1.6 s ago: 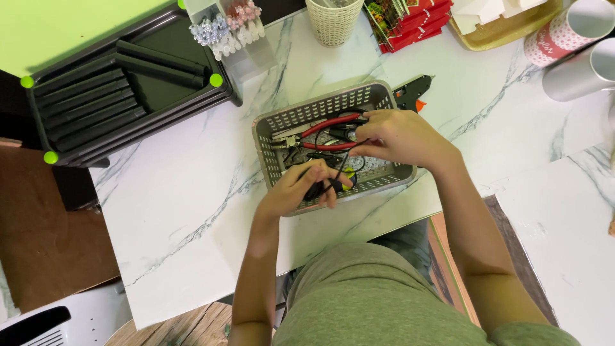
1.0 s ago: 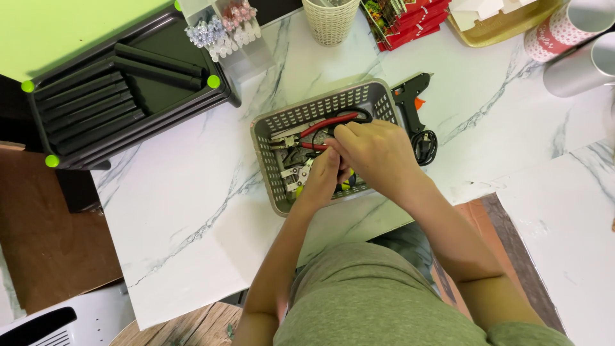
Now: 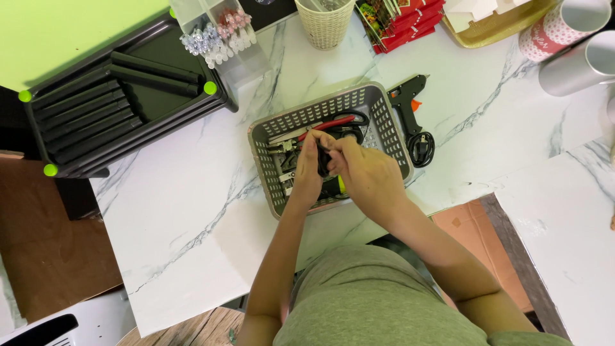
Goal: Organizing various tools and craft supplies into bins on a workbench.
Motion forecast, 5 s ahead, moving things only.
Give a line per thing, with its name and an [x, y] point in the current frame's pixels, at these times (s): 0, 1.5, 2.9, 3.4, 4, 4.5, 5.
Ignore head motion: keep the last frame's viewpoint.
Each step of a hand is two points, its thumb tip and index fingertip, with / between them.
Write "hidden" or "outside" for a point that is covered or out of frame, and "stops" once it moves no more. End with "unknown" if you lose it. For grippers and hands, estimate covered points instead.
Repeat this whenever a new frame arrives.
black coiled cable: [324, 159] [319, 169] [313, 159] [294, 167] [318, 186] [336, 174] [309, 157]
left hand: [310, 140]/[325, 148] [314, 154]/[324, 160] [292, 136]/[303, 142] [264, 143]/[284, 150] [314, 161]/[329, 171] [328, 164]/[342, 176] [288, 131]/[306, 142]
right hand: [332, 155]/[336, 153] [337, 134]/[353, 132] [321, 187]/[322, 182] [336, 176]/[346, 175] [342, 161]/[352, 146] [327, 154]/[345, 149] [321, 186]/[309, 167]

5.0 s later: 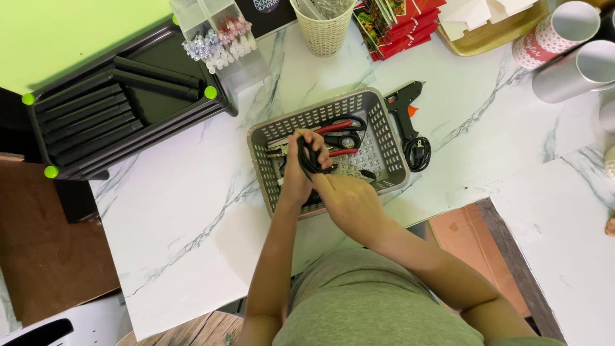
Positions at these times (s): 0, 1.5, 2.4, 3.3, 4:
black coiled cable: [310, 159] [340, 180] [313, 161] [328, 166] [329, 159]
left hand: [290, 134]/[307, 144] [334, 157]/[355, 158] [308, 144]/[317, 144] [334, 163]/[335, 154] [323, 154]/[327, 153]
right hand: [322, 187]/[310, 168] [345, 155]/[351, 147] [323, 193]/[320, 184] [337, 169]/[337, 160] [337, 159]/[338, 154]

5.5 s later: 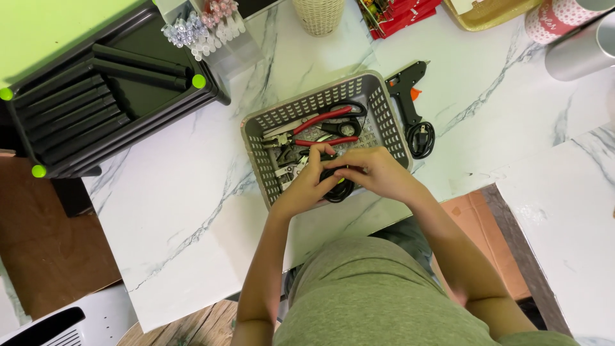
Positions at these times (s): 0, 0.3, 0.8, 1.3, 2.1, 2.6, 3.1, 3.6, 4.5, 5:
black coiled cable: [336, 185] [341, 171] [334, 162] [333, 160] [335, 166] [332, 157] [326, 154] [331, 150] stops
thin gold twist tie: hidden hidden hidden hidden hidden [359, 142] [337, 149] [335, 151] [333, 156] hidden
left hand: [338, 177]/[331, 153] [341, 168]/[337, 145] [328, 160]/[326, 153] [328, 156]/[325, 154] [331, 159]/[328, 158] [326, 149]/[324, 153] [319, 147]/[322, 150] [323, 145]/[324, 141] [330, 147]/[331, 143] [325, 148]/[328, 145]
right hand: [339, 176]/[330, 165] [345, 160]/[341, 150] [342, 166]/[336, 159] [341, 165]/[336, 149] [362, 127]/[362, 126] [365, 142]/[365, 137] [351, 161]/[341, 148] [328, 161]/[337, 160] [335, 159]/[341, 161] [341, 163]/[346, 146]

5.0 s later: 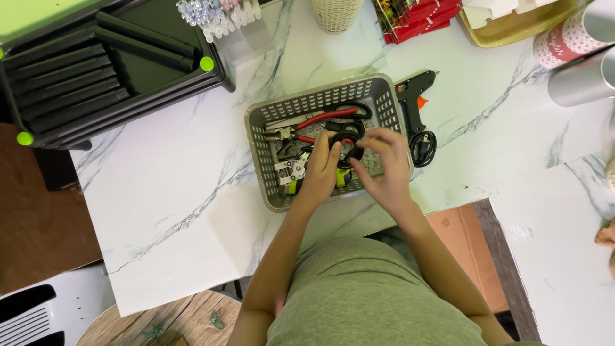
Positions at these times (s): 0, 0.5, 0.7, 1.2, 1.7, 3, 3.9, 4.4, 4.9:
black coiled cable: [346, 149] [358, 157] [358, 156] [363, 154] [361, 153] [358, 159] [361, 160] [364, 158] [368, 161]
thin gold twist tie: hidden hidden hidden hidden hidden [347, 143] [344, 147] [350, 159] [352, 162]
left hand: [338, 142]/[340, 140] [348, 162]/[352, 149] [354, 164]/[354, 150] [355, 152]/[358, 141] [355, 148]/[337, 115] [351, 149]/[349, 136] [338, 153]/[335, 153] [345, 159]/[342, 156] [349, 162]/[344, 160]
right hand: [354, 159]/[363, 142] [359, 150]/[356, 138] [359, 149]/[359, 140] [365, 147]/[366, 138] [367, 145]/[369, 136] [363, 145]/[357, 137] [364, 146]/[354, 139] [346, 171]/[358, 142] [355, 171]/[358, 149]

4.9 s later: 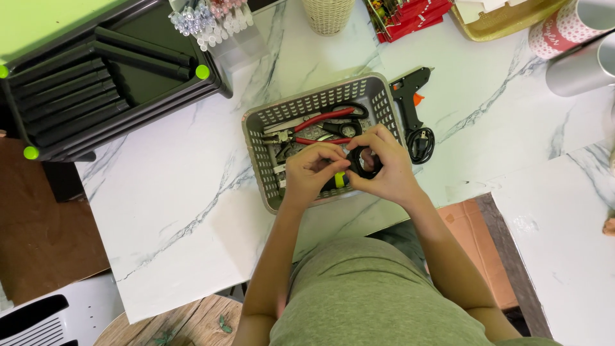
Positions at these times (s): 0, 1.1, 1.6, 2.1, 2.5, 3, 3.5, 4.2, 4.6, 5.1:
black coiled cable: [363, 161] [360, 162] [359, 166] [362, 164] [362, 164] [365, 168] [368, 174] [361, 151] [353, 147] [367, 157]
thin gold twist tie: [348, 162] [340, 161] [338, 163] [343, 162] [344, 162] [346, 162] [347, 168] [341, 162] [334, 150] [349, 162]
left hand: [345, 163]/[340, 161] [334, 164]/[334, 159] [335, 166]/[330, 162] [338, 170]/[338, 155] [339, 166]/[340, 161] [342, 165]/[340, 160] [343, 171]/[339, 150] [337, 164]/[325, 165] [332, 159]/[320, 165] [348, 171]/[346, 161]
right hand: [351, 172]/[352, 150] [344, 177]/[345, 153] [343, 181]/[347, 156] [347, 173]/[350, 156] [349, 170]/[352, 154] [352, 170]/[353, 154] [354, 179]/[354, 164] [354, 176]/[346, 165] [367, 149]/[367, 123] [359, 158]/[360, 155]

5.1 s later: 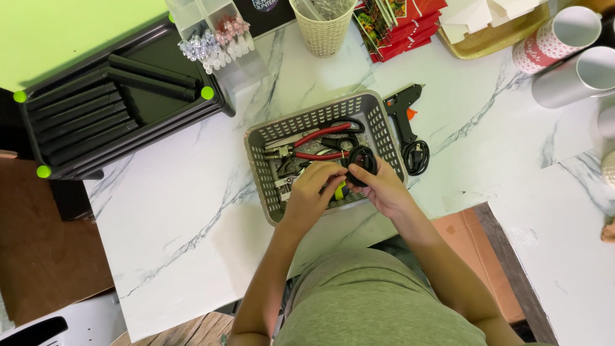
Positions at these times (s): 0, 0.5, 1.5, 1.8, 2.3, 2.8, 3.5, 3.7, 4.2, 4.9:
black coiled cable: [361, 165] [365, 163] [353, 163] [352, 162] [362, 175] [362, 179] [367, 186] [370, 189] [355, 176] [367, 180]
thin gold twist tie: [344, 170] [345, 172] [339, 176] [336, 178] [342, 190] [340, 189] [346, 196] [347, 193] [340, 185] [347, 192]
left hand: [343, 179]/[341, 169] [345, 180]/[341, 178] [335, 175]/[337, 179] [333, 184]/[330, 182] [339, 190]/[336, 198] [335, 188]/[334, 201] [344, 203]/[339, 206] [342, 195]/[340, 204] [338, 187]/[334, 193] [343, 192]/[343, 205]
right hand: [354, 167]/[355, 165] [352, 168]/[359, 160] [352, 187]/[363, 186] [356, 187]/[356, 138] [350, 199]/[357, 161] [361, 170]/[369, 163] [356, 205]/[359, 177] [358, 202]/[369, 186] [367, 186]/[372, 182] [353, 199]/[364, 164]

